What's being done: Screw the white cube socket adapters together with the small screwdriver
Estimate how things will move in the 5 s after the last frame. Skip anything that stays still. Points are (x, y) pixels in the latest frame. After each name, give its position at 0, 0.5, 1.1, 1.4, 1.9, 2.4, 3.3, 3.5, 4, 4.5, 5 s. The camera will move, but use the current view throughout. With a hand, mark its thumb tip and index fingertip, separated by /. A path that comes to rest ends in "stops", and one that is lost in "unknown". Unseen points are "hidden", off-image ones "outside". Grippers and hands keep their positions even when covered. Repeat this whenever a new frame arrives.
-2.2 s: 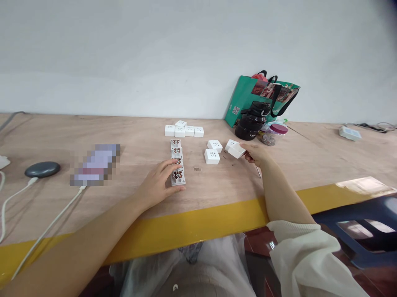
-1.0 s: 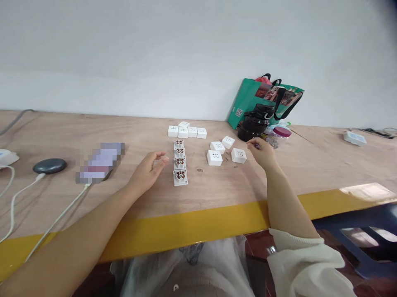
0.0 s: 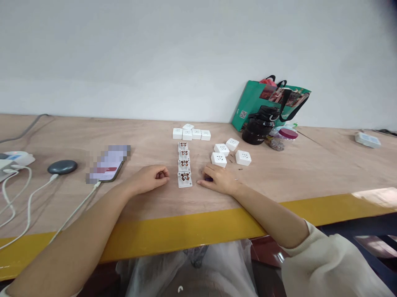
white socket cover: (218, 158) (218, 158) (212, 164) (198, 169) (192, 181) (191, 183) (192, 184) (194, 187) stops
socket base with copper contacts: (185, 178) (185, 178) (189, 183) (191, 185) hidden hidden hidden hidden hidden hidden hidden
small purple-handled screwdriver: (207, 177) (210, 173) (221, 168) (212, 170) (206, 184) (210, 180) (230, 159) (209, 171) (204, 178) (214, 166) (211, 163)
left hand: (169, 179)/(167, 180) (183, 188)/(180, 174) (187, 192)/(186, 180) (188, 194)/(189, 172) (188, 197)/(189, 169) (188, 194)/(189, 172) (190, 194)/(192, 176) (191, 196)/(193, 175) (192, 197)/(193, 176) (192, 198)/(195, 178) (193, 196)/(194, 187)
right hand: (199, 181)/(204, 179) (210, 174)/(210, 175) (218, 172)/(216, 163) (202, 178)/(205, 165) (197, 191)/(194, 176) (203, 180)/(199, 172) (224, 165)/(226, 167) (199, 178)/(201, 179) (194, 184)/(195, 187) (206, 161)/(205, 170) (214, 153)/(207, 159)

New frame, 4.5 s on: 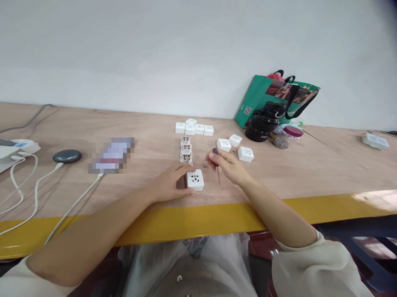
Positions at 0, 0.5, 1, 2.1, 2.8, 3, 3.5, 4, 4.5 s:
small purple-handled screwdriver: (216, 160) (214, 156) (210, 157) (206, 159) (207, 159) (204, 161) (206, 159) (204, 160) (209, 164)
left hand: (193, 191)/(196, 172) (194, 189)/(195, 180) (194, 189)/(195, 180) (194, 191)/(193, 180) (195, 191)/(194, 180) (195, 191)/(195, 180) (196, 190)/(194, 180) (197, 191)/(195, 180) (195, 191)/(197, 177)
right hand: (209, 155)/(207, 164) (217, 147)/(210, 152) (208, 152)/(203, 145) (203, 160)/(194, 144) (204, 162)/(198, 145) (207, 160)/(198, 143) (203, 163)/(199, 143) (204, 163)/(198, 143) (204, 166)/(201, 144)

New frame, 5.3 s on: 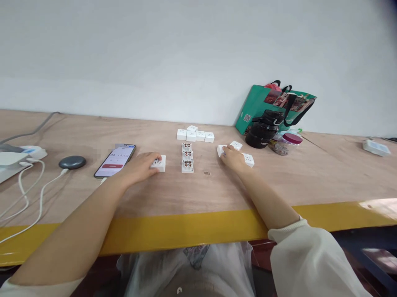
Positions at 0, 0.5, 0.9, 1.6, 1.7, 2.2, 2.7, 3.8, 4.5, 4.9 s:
white socket cover: (159, 163) (159, 145) stops
white socket cover: (221, 150) (209, 158) (203, 158) (194, 172) (195, 173) (195, 174) (197, 177) (195, 179) (195, 179) (198, 176)
small purple-handled screwdriver: hidden hidden (215, 161) (207, 174) (212, 168) (211, 169) (210, 170) (199, 175) (200, 176) (222, 161)
left hand: (157, 169)/(161, 161) (156, 151)/(160, 144) (187, 174)/(185, 162) (194, 182)/(194, 162) (194, 182)/(196, 165) (194, 184)/(196, 169) (195, 186)/(199, 171) (197, 187)/(199, 172) (196, 188)/(200, 170) (195, 186)/(199, 175)
right hand: (224, 154)/(222, 151) (212, 165)/(210, 159) (207, 167)/(204, 156) (199, 180)/(191, 170) (206, 171)/(202, 162) (234, 161)/(232, 164) (202, 172)/(198, 174) (201, 176)/(192, 175) (198, 177)/(195, 181) (223, 146)/(218, 158)

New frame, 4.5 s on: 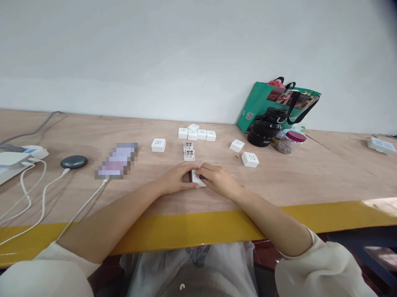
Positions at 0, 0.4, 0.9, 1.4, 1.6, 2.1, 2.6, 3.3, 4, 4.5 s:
small purple-handled screwdriver: (202, 176) (224, 160) (220, 161) (214, 160) stops
left hand: (199, 187)/(202, 169) (197, 185)/(201, 174) (198, 187)/(201, 177) (198, 187)/(201, 179) (199, 188)/(201, 179) (199, 187)/(204, 177) stops
right hand: (200, 177)/(197, 180) (226, 145)/(221, 157) (226, 145)/(222, 157) (216, 157)/(213, 145) (214, 160)/(205, 148) (209, 159)/(203, 146) (213, 159)/(205, 145) (212, 160)/(207, 144) (212, 160)/(207, 144) (215, 159)/(211, 144)

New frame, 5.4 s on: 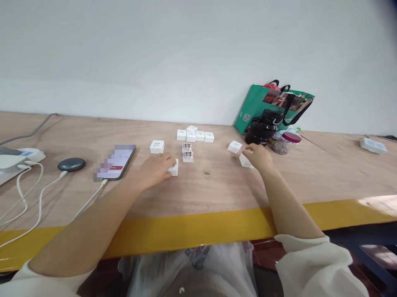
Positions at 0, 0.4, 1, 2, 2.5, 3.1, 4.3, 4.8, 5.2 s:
white socket cover: (173, 167) (158, 157) (154, 155) stops
white socket cover: (246, 162) (246, 159) (242, 151) (193, 169) (195, 170) (199, 177) (200, 179) stops
small purple-handled screwdriver: hidden hidden (246, 151) (204, 174) (251, 159) (232, 155) (226, 159) (222, 161) (221, 162)
left hand: (169, 173)/(174, 167) (152, 160)/(158, 156) (190, 170)/(189, 155) (194, 181)/(193, 160) (194, 178)/(194, 162) (198, 187)/(197, 170) (200, 190)/(200, 172) stops
right hand: (244, 151)/(244, 149) (239, 158)/(244, 154) (236, 156)/(238, 146) (199, 177)/(192, 167) (245, 164)/(246, 163) (224, 160)/(224, 162) (230, 145)/(226, 152) (228, 148)/(225, 155) (230, 149)/(226, 156)

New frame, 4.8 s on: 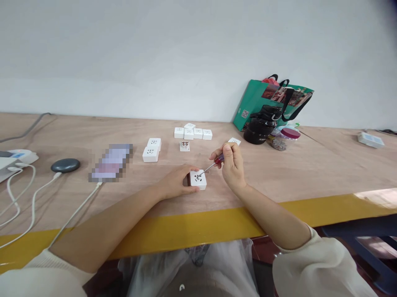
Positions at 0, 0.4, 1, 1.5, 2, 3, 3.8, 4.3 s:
small purple-handled screwdriver: (220, 159) (219, 161) (219, 162) (204, 163) (206, 157) (204, 161) stops
left hand: (199, 189)/(200, 171) (199, 189)/(200, 171) (199, 190)/(199, 171) (197, 187)/(197, 171) (198, 186)/(193, 178) stops
right hand: (226, 145)/(223, 153) (228, 147)/(224, 154) (225, 150)/(222, 156) (202, 154)/(197, 153) (204, 155)/(196, 144) (201, 160)/(192, 145) (204, 157)/(193, 143) (200, 159)/(192, 146)

